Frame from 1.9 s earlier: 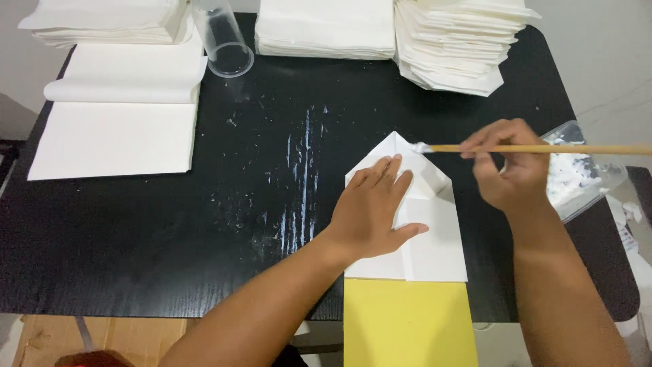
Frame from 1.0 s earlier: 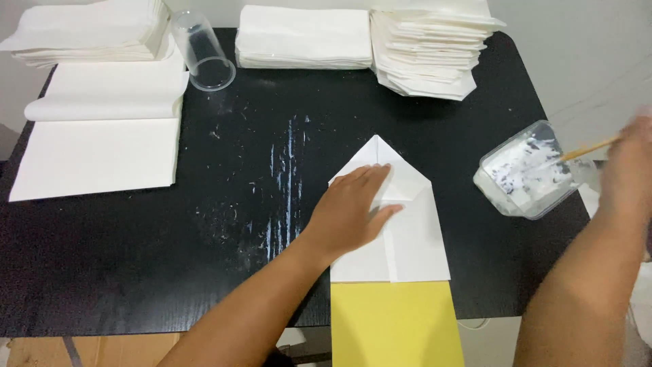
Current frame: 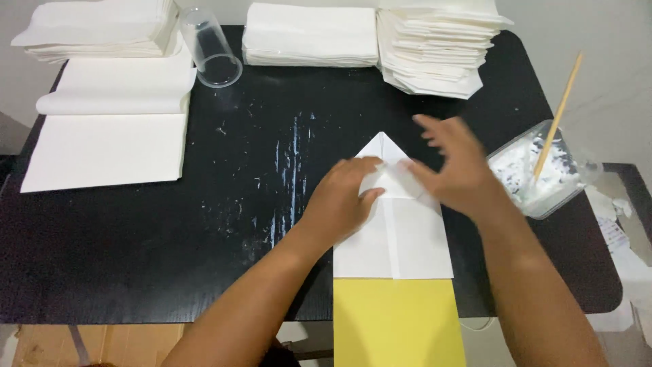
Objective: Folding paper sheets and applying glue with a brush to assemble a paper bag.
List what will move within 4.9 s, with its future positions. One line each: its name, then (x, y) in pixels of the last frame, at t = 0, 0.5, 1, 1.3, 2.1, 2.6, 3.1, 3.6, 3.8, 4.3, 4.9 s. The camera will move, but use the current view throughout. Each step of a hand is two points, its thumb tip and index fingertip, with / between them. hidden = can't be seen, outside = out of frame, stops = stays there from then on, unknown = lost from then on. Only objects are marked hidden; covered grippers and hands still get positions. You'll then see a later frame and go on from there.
left hand: (380, 191)/(378, 165) (375, 193)/(360, 142) (377, 195)/(378, 167) (377, 193)/(381, 177) (377, 196)/(364, 158) (378, 197)/(366, 165) (378, 198)/(380, 190) (375, 199)/(376, 184) (375, 198)/(374, 183) (374, 199)/(375, 181) (360, 200)/(350, 172)
right hand: (411, 160)/(418, 117) (386, 191)/(391, 128) (389, 195)/(389, 161) (390, 198)/(390, 181) (393, 194)/(400, 170) (391, 196)/(390, 171) (387, 198)/(386, 184) (389, 200)/(387, 185) (396, 197)/(402, 180) (394, 204)/(390, 169) (400, 194)/(404, 160)

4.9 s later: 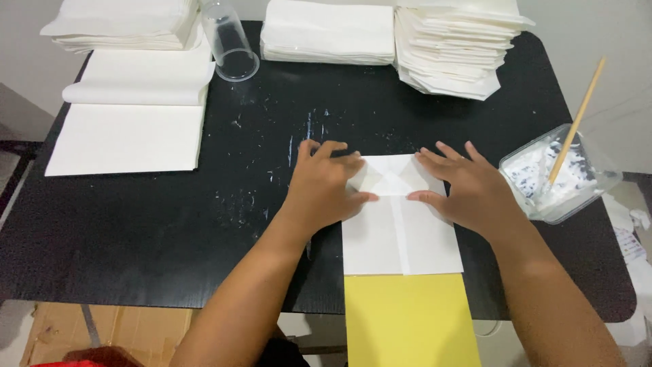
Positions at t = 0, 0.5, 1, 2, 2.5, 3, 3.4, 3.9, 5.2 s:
white paper bag: (400, 215) (402, 219) (393, 231) (488, 148) (505, 101) (490, 99) (579, 101) (629, 22) (447, 8)
yellow cardboard template: (409, 318) (408, 321) (386, 328) (337, 216) (338, 113) (324, 109) (351, 105) (227, 37) (256, 22)
left hand: (372, 197)/(363, 169) (368, 181)/(367, 173) (373, 178)/(373, 173) (302, 120)/(339, 120) (310, 130)/(303, 119) (298, 127)/(290, 112) (272, 118)/(265, 99) (176, 83)/(177, 67) (212, 95)/(217, 82)
right hand: (412, 194)/(417, 159) (417, 178)/(416, 174) (403, 196)/(411, 176) (562, 128)/(571, 96) (592, 117)/(611, 119) (571, 123)/(582, 124) (647, 123)/(646, 111) outside (452, 8)/(466, 14)

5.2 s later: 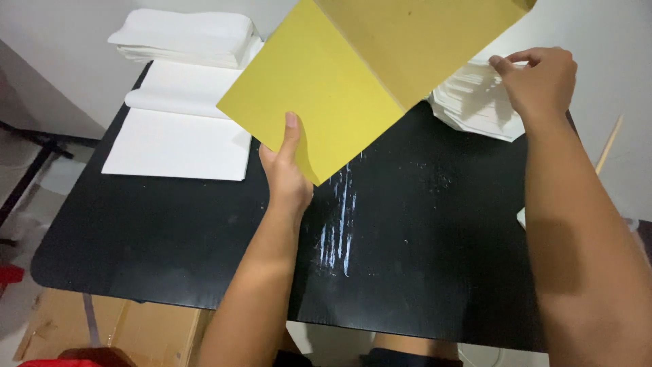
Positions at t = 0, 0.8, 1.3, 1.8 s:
yellow cardboard template: (357, 66) (383, 42) (405, 40) (431, 106)
left hand: (290, 117)/(287, 105) (294, 114)/(288, 100) (300, 109)/(301, 112) (334, 171)/(331, 174)
right hand: (492, 60)/(504, 65) (475, 73)/(509, 61) unknown

